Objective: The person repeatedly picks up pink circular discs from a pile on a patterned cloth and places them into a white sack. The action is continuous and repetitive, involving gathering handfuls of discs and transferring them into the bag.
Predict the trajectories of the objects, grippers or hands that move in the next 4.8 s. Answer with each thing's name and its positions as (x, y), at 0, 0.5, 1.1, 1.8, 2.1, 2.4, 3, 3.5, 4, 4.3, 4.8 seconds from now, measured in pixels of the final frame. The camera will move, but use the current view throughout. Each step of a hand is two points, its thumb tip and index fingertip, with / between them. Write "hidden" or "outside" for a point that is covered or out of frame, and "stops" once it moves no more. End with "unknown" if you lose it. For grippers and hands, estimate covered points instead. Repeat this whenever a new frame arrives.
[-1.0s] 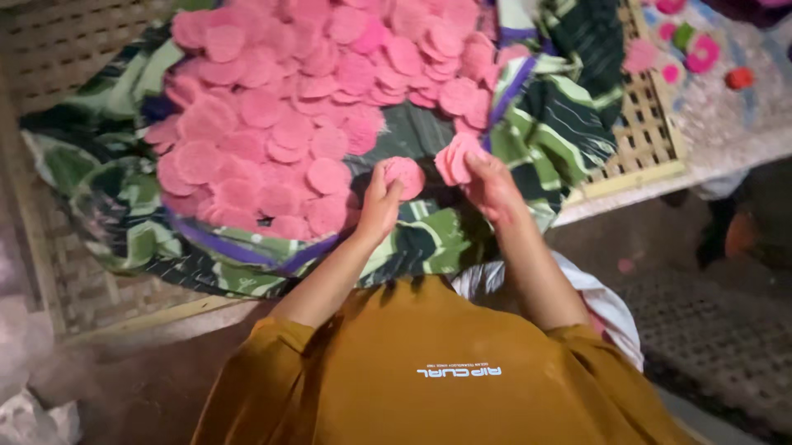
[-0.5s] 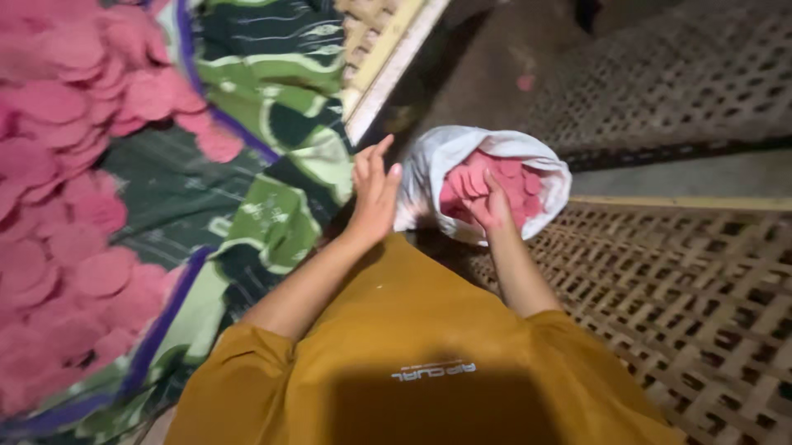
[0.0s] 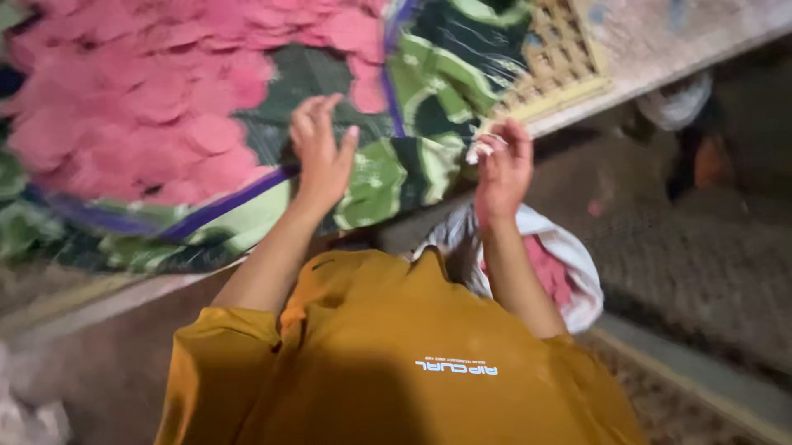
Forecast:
green patterned cloth: (346, 167) (346, 167) (346, 167) (346, 167) (346, 167) (293, 165) (225, 78) (319, 186) stops
pile of pink discs: (161, 87) (161, 87) (161, 87) (161, 87) (161, 87) (161, 87) (141, 4) (197, 46) stops
second handful of pink discs: hidden hidden (218, 113) (527, 238) hidden hidden hidden hidden hidden hidden hidden
left hand: (353, 135)/(332, 100) (168, 131)/(114, 89) (162, 98)/(170, 86) (438, 170)/(437, 151) (317, 206)/(285, 155) (172, 261)/(153, 214) (50, 130)/(28, 84) (184, 190)/(164, 142) (223, 123)/(213, 106) (167, 72)/(179, 65) (156, 79)/(176, 66)
right hand: (490, 150)/(501, 131) (209, 107)/(209, 59) (222, 119)/(214, 102) (536, 228)/(538, 222) (503, 180)/(516, 166) (302, 210)/(285, 170) (313, 64)/(294, 49) (250, 105)/(223, 57) (276, 56)/(277, 47) (290, 125)/(281, 84) (311, 94)/(310, 69)

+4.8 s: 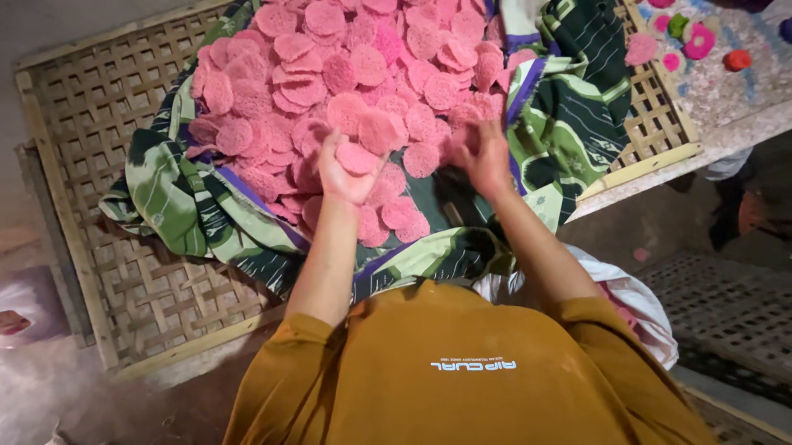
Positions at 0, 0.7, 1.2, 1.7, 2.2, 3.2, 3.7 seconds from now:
third handful of pink discs: (363, 142) (515, 193) hidden hidden hidden hidden hidden
fourth handful of pink discs: (463, 138) (556, 205) (651, 339) hidden hidden hidden hidden
small stack of pink discs: hidden hidden hidden hidden (383, 199) (576, 250) (587, 324)
fifth handful of pink discs: hidden hidden hidden hidden (429, 145) (618, 269) (609, 351)
left hand: (337, 129)/(352, 118) (508, 162)/(521, 181) (676, 333)/(681, 306) (479, 200)/(467, 159) (395, 214)/(380, 178) (574, 251)/(586, 226) (600, 308)/(598, 306)
right hand: (459, 147)/(464, 126) (576, 208)/(554, 196) (663, 337)/(652, 334) (580, 217)/(586, 202) (427, 158)/(438, 134) (633, 278)/(618, 267) (630, 353)/(611, 338)

